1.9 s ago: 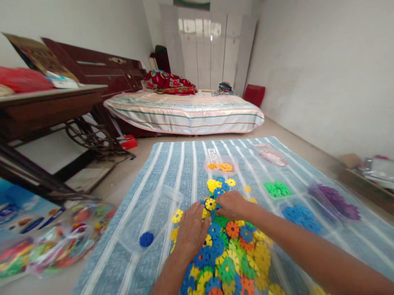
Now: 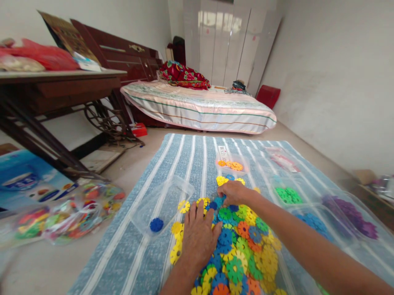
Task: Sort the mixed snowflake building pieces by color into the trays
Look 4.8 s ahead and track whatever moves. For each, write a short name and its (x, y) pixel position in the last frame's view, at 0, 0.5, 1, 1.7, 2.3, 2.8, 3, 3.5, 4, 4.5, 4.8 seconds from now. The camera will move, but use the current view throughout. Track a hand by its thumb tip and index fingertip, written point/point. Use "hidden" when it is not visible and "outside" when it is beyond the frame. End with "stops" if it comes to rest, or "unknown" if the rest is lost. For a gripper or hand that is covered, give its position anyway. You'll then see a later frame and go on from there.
light blue snowflake piece: (219, 201) (217, 201) (238, 190) (275, 170) stops
light blue snowflake piece: hidden hidden hidden (223, 213) (223, 213) (221, 212) (223, 211) (242, 185) (262, 179) (281, 173) (281, 173)

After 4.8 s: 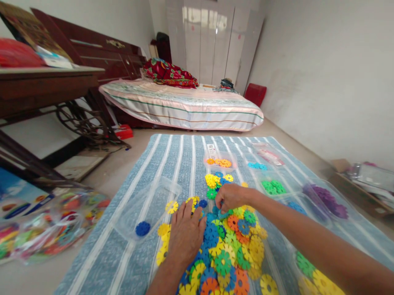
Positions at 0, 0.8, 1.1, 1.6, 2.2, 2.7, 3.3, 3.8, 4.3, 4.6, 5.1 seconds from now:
light blue snowflake piece: (219, 212) (224, 193) (247, 163) (260, 166) stops
small bunch of yellow snowflake pieces: (212, 180) (212, 180) (212, 180) (212, 180) (208, 182) (208, 176) (245, 203) (261, 217) hidden hidden hidden
right hand: (224, 214)/(220, 211) (224, 189)/(227, 190) (245, 160)/(249, 164) (238, 176)/(239, 178) (213, 188)/(206, 182) (212, 179)/(205, 178) (250, 202)/(240, 204) (270, 221)/(264, 224) (229, 186)/(221, 181) (229, 186)/(219, 182) (230, 186)/(228, 184)

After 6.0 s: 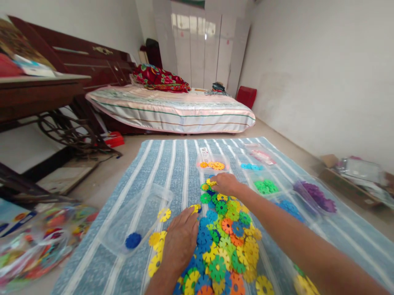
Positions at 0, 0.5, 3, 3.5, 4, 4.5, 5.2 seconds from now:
blue snowflake piece: (215, 181) (213, 178) (296, 264) (296, 264) (296, 264) (296, 264) hidden
yellow snowflake pieces: (211, 182) (211, 182) hidden (216, 177) (227, 175) (298, 233) (313, 266)

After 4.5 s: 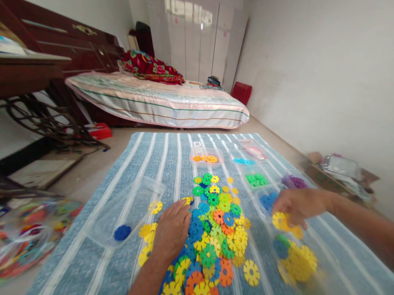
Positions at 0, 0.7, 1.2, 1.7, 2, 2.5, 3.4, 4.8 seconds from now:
yellow snowflake pieces: (283, 222) (295, 251) (295, 251) (295, 251) (295, 251) (295, 251) hidden hidden
stack of yellow snowflake pieces: (215, 179) (215, 180) (221, 177) (226, 188) (226, 192) (225, 195) (222, 193) (298, 243)
left hand: (189, 215)/(191, 207) (189, 214)/(191, 208) (190, 214)/(192, 207) (198, 204)/(200, 198) (198, 206)/(199, 198) (179, 243)/(177, 229) stops
right hand: (290, 231)/(279, 228) (220, 182)/(214, 180) (225, 178)/(223, 181) (233, 199)/(223, 185) (233, 202)/(223, 191) (231, 199)/(227, 197) (228, 191)/(226, 194) (308, 251)/(300, 250)

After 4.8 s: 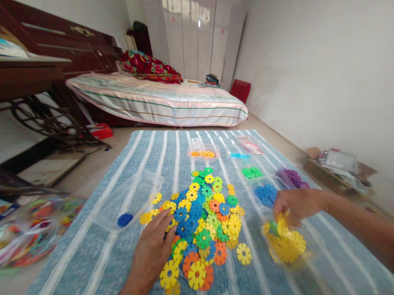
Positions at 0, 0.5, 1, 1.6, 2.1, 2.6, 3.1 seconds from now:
stack of yellow snowflake pieces: (283, 225) (276, 234) stops
lime green snowflake pieces: (217, 186) (217, 186) (218, 182) (205, 206) (148, 193) (150, 192) (152, 191)
left hand: (176, 229)/(174, 216) (186, 228)/(186, 217) (179, 233)/(172, 221) (198, 215)/(198, 201) (146, 198)/(150, 190) (142, 185)/(143, 179) (183, 201)/(186, 199)
right hand: (292, 232)/(286, 232) (228, 190)/(226, 185) (220, 190)/(216, 177) (206, 206)/(212, 205) (218, 190)/(218, 192) (232, 191)/(231, 193) (208, 183)/(211, 180)

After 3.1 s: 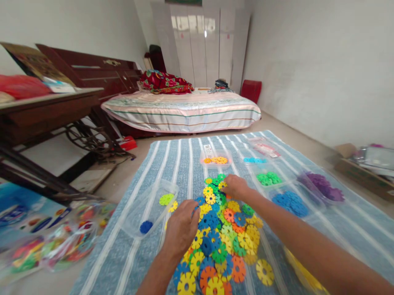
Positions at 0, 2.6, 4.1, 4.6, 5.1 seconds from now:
green snowflake piece: (247, 210) (253, 210) (240, 199) (237, 198) (236, 197)
dark blue snowflake piece: hidden hidden (212, 236) (198, 236) (198, 235)
left hand: (198, 209)/(200, 207) (213, 242)/(200, 220) (217, 238)/(215, 221) (202, 238)/(200, 227) (201, 236)/(200, 227)
right hand: (222, 190)/(225, 186) (266, 230)/(250, 210) (250, 205)/(242, 197) (238, 203)/(238, 199) (239, 205)/(238, 198)

